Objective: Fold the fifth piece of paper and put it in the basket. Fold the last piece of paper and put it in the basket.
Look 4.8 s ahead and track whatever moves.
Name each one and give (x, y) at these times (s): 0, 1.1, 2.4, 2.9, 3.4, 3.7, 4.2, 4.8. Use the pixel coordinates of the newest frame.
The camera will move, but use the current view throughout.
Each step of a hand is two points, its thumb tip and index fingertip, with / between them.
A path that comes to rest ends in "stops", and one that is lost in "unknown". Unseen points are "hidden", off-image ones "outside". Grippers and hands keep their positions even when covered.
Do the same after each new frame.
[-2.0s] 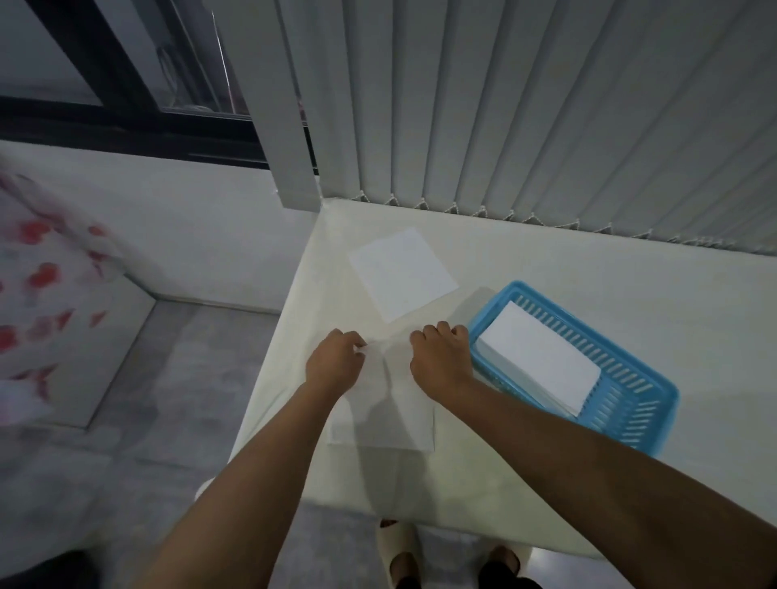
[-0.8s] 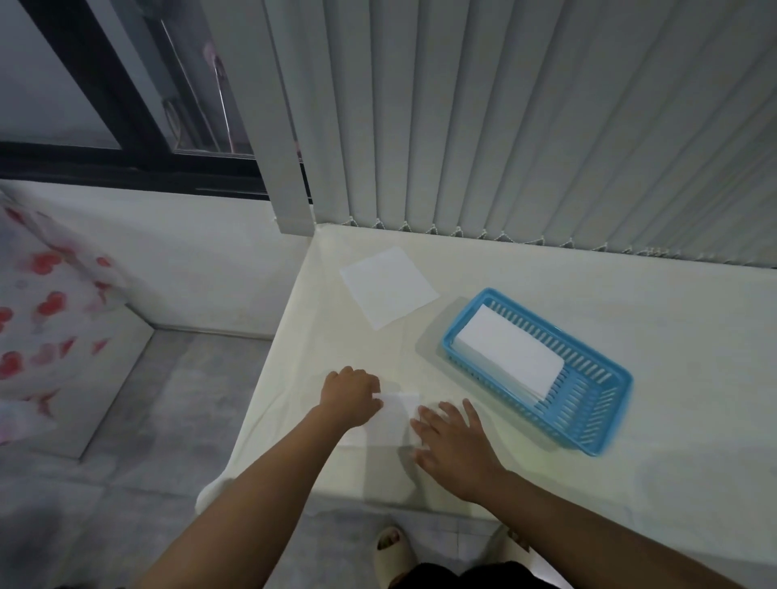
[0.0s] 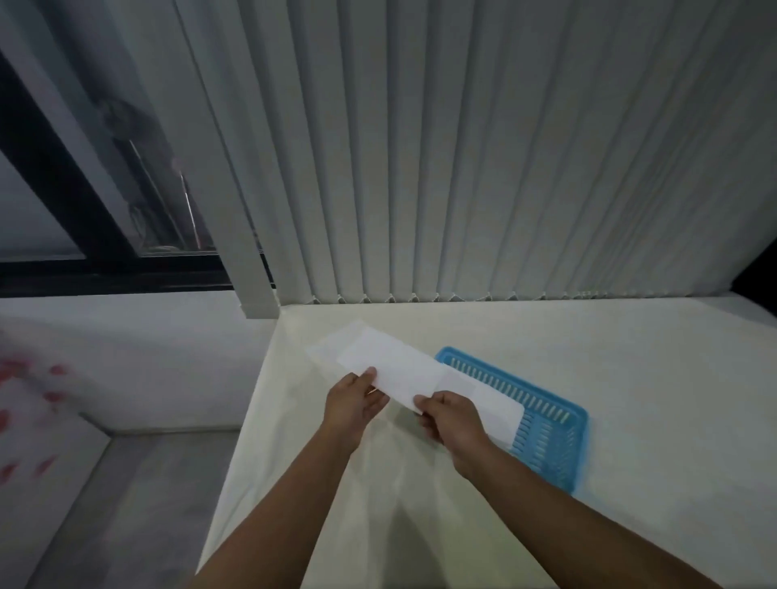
white paper sheet: (393, 366) (481, 399) (475, 399) (483, 398) (478, 402) (454, 397) stops
white paper sheet: (330, 347) (330, 347) (330, 347) (330, 347) (330, 347) (330, 347) (330, 347) (357, 358)
left hand: (375, 370)/(374, 379) (410, 379)/(426, 377) (417, 377)/(433, 368) (474, 402)/(468, 374) (459, 410)/(444, 393) (419, 374)/(415, 357) (322, 366)/(315, 351) (321, 347)/(323, 343)
right hand: (417, 400)/(428, 411) (524, 425)/(522, 431) (512, 422)/(512, 430) (488, 410)/(507, 394) (486, 423)/(509, 398) (467, 384)/(484, 373) (383, 339)/(380, 326) (365, 332)/(354, 318)

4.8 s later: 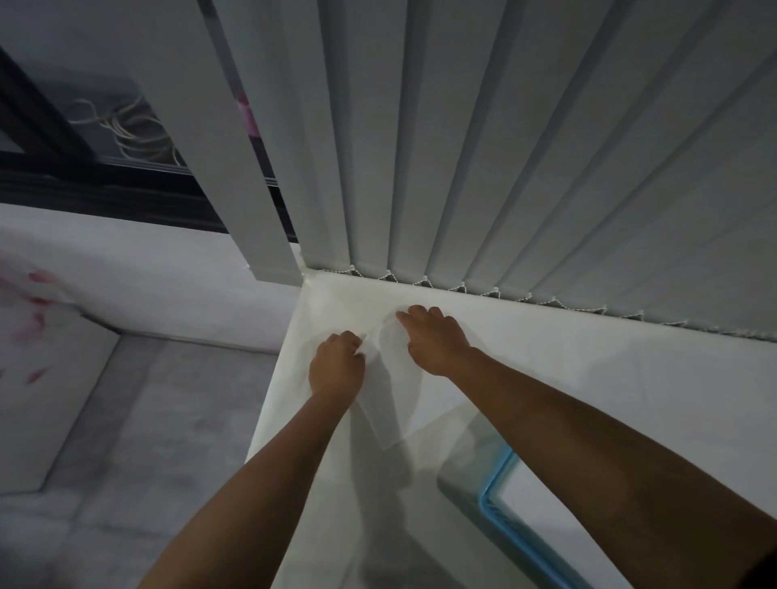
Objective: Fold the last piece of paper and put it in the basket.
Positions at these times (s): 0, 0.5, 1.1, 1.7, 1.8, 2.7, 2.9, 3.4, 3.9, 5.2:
white paper sheet: (403, 384) (415, 395) (417, 403) (419, 400) (425, 391) (546, 432) (581, 464) (588, 533) (582, 526) (579, 526)
left hand: (354, 352)/(356, 341) (378, 380)/(379, 374) (394, 387)/(391, 373) (407, 385)/(403, 379) (411, 380)/(407, 373) (522, 433)/(521, 427) (537, 447)/(535, 460) (502, 467)/(513, 462) (494, 465)/(512, 453) (551, 494)/(554, 447)
right hand: (417, 340)/(403, 311) (428, 341)/(418, 341) (455, 408)/(439, 375) (472, 409)/(461, 392) (471, 410)/(461, 402) (594, 484)/(589, 493) (630, 521)/(631, 546) outside (655, 581)/outside (617, 558)/(634, 523)

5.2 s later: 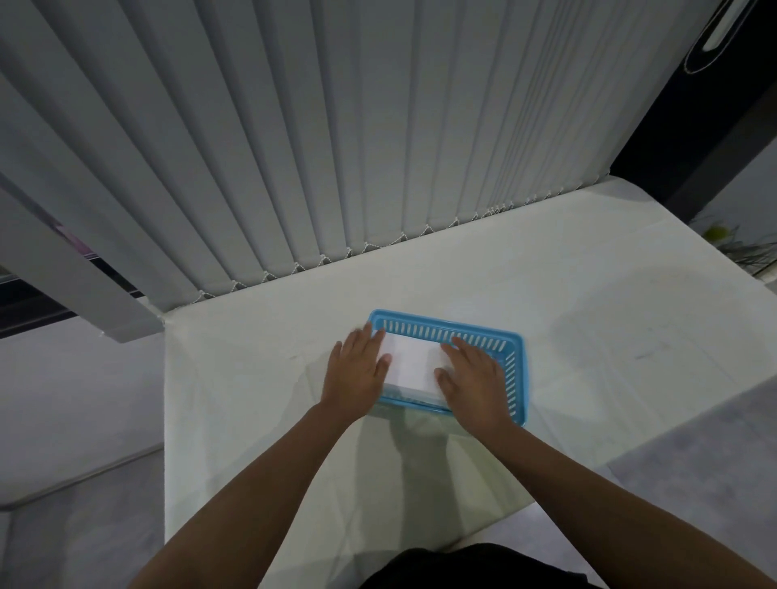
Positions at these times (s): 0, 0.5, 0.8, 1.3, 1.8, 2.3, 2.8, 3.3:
white paper sheet: (414, 363) (418, 364) (420, 363) (418, 366) (432, 350) (522, 287) (573, 239) (576, 209)
blue plastic basket: (444, 367) (444, 367) (444, 367) (441, 368) (455, 352) (540, 287) (585, 237) (589, 206)
left hand: (384, 352)/(379, 325) (405, 377)/(385, 339) (392, 359)/(362, 326) (376, 347)/(364, 346) (393, 326)/(381, 329) (492, 270)/(470, 277) (555, 224)/(533, 238) (553, 196)/(553, 208)
right hand: (440, 366)/(446, 342) (433, 387)/(446, 352) (464, 375)/(479, 339) (490, 379)/(526, 355) (502, 353)/(531, 337) (585, 285)/(611, 262) (622, 225)/(633, 204) (618, 190)/(616, 180)

